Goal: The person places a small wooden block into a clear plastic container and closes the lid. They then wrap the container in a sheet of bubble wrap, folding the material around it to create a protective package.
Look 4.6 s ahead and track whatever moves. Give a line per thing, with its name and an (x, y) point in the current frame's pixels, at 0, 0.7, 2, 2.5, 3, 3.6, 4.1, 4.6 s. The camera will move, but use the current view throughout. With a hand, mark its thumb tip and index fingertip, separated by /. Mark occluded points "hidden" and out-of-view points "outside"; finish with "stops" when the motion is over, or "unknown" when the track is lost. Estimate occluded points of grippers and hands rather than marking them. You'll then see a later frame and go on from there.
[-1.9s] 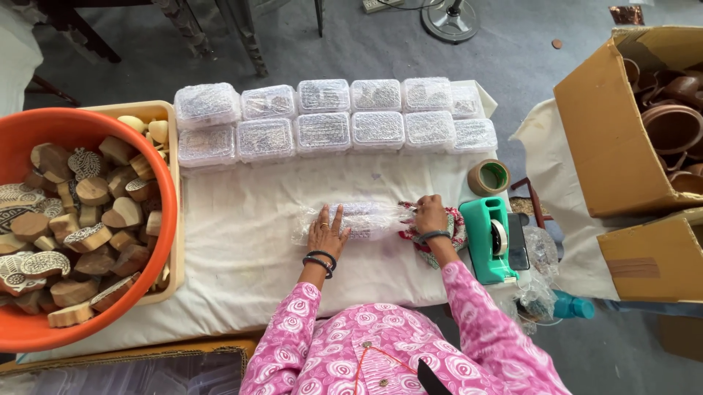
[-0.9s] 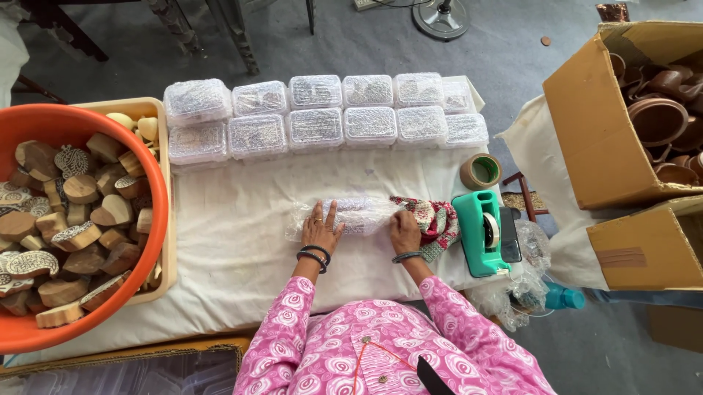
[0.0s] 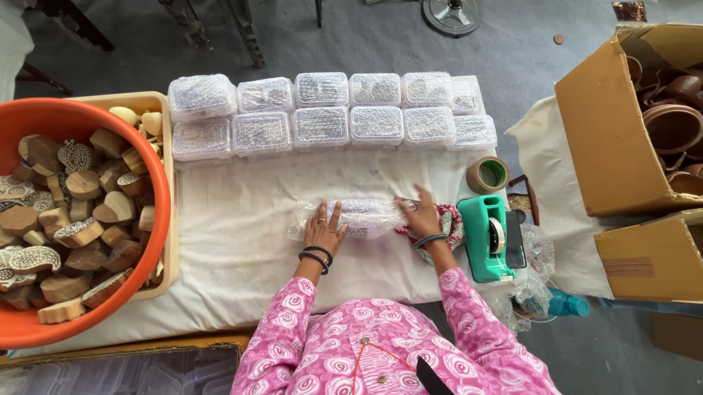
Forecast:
right hand: (403, 195)/(417, 184) (359, 211)/(361, 190) (360, 210)/(363, 192) (413, 239)/(413, 227) (496, 261)/(494, 262) (501, 257)/(498, 260) (503, 280)/(502, 284) (510, 293)/(515, 295)

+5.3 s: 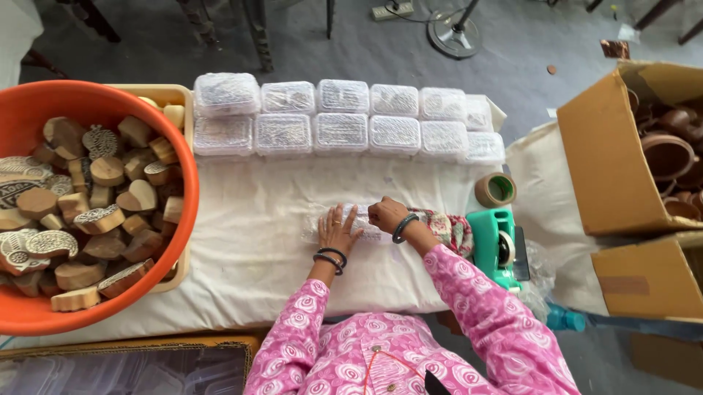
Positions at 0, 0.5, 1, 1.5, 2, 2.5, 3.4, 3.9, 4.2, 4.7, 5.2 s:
clear plastic container in bubble wrap: (362, 223) (356, 223) (358, 226) (352, 225) (343, 223) (346, 223) (351, 223) (360, 221) (357, 222) (357, 224) (369, 222)
left hand: (363, 230)/(355, 205) (362, 231)/(357, 205) (358, 236)/(361, 215) (341, 225)/(339, 203) (321, 225)/(312, 205) (317, 213)/(311, 204) (314, 214)/(321, 213) (323, 211)/(330, 209) (316, 212)/(325, 210) (322, 215)/(330, 217) (341, 212)/(346, 205)
right hand: (370, 219)/(373, 218) (367, 219)/(371, 214) (376, 216)/(389, 190) (355, 233)/(352, 219) (337, 226)/(340, 207) (339, 221)/(339, 210) (340, 237)/(337, 217) (337, 241)/(339, 215) (334, 235)/(341, 216) (335, 230)/(341, 217) (357, 214)/(351, 209)

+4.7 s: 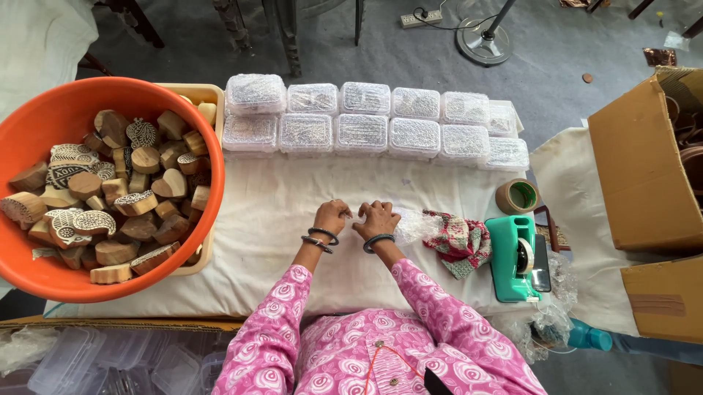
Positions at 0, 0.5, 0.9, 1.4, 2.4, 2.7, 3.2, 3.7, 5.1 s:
clear plastic container in bubble wrap: (377, 223) (388, 221) (387, 220) (388, 213) (391, 215) (395, 216) (377, 223) (384, 222) (390, 220)
left hand: (342, 212)/(350, 214) (362, 210)/(366, 203) (374, 236)/(369, 212) (370, 227)/(356, 197) (379, 217)/(383, 194) (378, 221)/(380, 193) (354, 221)/(347, 208) (362, 220)/(362, 196) (372, 228)/(382, 209)
right hand: (354, 227)/(361, 215) (376, 212)/(371, 207) (385, 212)/(392, 217) (386, 204)/(391, 199) (384, 226)/(387, 207) (385, 232)/(390, 208) (374, 240)/(372, 219) (371, 218)/(378, 210) (422, 219)/(423, 208)

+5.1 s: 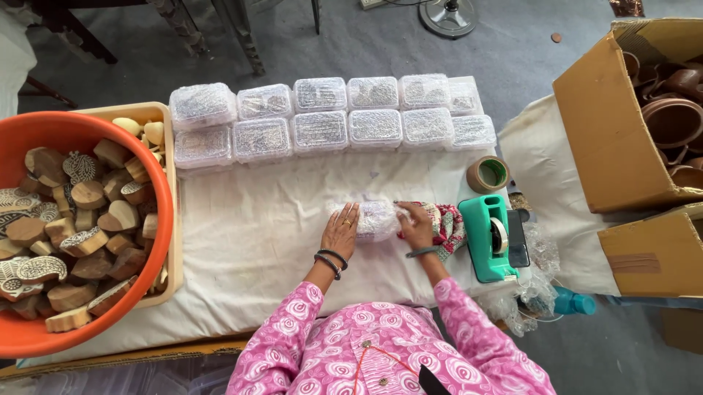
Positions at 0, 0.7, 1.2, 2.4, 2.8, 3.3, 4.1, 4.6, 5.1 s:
left hand: (351, 230)/(358, 209) (357, 231)/(380, 212) stops
right hand: (399, 214)/(399, 203) (394, 220)/(392, 212) (402, 241)/(401, 233) (399, 214)/(401, 208) (409, 230)/(407, 226) (400, 220)/(399, 219) (411, 213)/(411, 204) (397, 224)/(392, 213) (396, 214)/(393, 204)

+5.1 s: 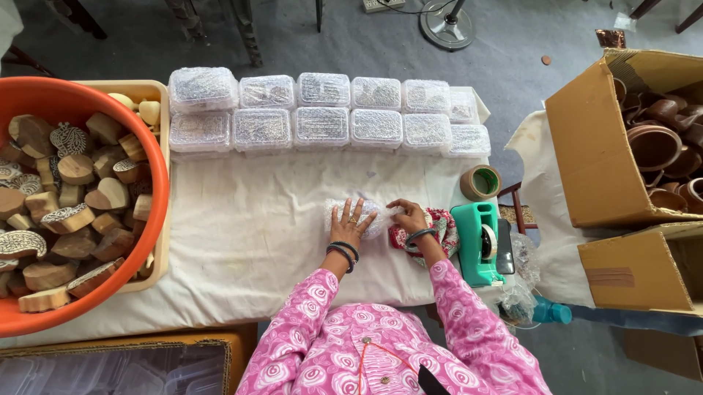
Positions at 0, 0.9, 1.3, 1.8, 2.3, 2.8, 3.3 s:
left hand: (353, 231)/(377, 210) (353, 239)/(378, 212) (355, 232)/(378, 212) (361, 233)/(377, 212) (364, 232)/(368, 199) (353, 232)/(366, 207) (356, 233)/(361, 201)
right hand: (392, 217)/(389, 207) (387, 218)/(392, 206) (387, 214)/(394, 210) (380, 219)/(388, 208) (373, 231)/(368, 214) (395, 215)/(394, 204) (373, 223)/(369, 207)

